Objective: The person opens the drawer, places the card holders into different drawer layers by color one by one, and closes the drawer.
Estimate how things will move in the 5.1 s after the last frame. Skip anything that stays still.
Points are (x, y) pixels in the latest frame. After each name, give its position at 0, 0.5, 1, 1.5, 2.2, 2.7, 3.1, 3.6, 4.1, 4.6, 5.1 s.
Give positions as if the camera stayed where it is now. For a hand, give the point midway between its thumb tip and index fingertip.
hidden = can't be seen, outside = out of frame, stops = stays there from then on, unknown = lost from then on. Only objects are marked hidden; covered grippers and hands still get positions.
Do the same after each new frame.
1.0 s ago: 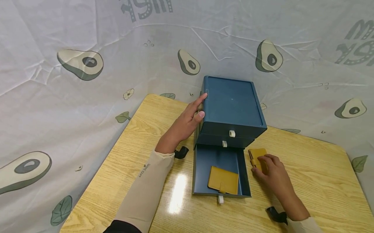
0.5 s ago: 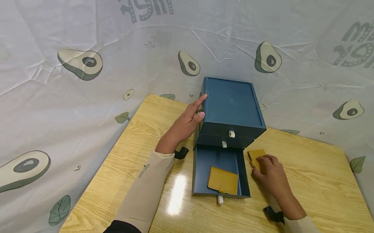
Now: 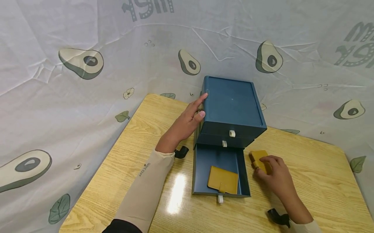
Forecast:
yellow card holder: (260, 161) (264, 159) (258, 159) (249, 158) (238, 159) (223, 172) (226, 167) stops
right hand: (255, 165) (255, 165) (247, 168) (237, 169) (228, 169) (223, 172) (224, 174) (222, 182) (221, 198) (215, 215) (213, 215)

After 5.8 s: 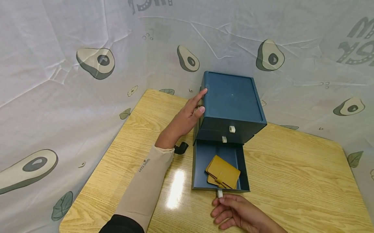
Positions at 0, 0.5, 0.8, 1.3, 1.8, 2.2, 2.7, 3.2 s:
blue drawer with white pull tab: (220, 169) (220, 169) (220, 168) (221, 168) (220, 165) (220, 160) (219, 156) (219, 150)
right hand: (212, 202) (212, 197) (213, 196) (213, 196) (212, 191) (213, 182) (211, 171) (211, 161)

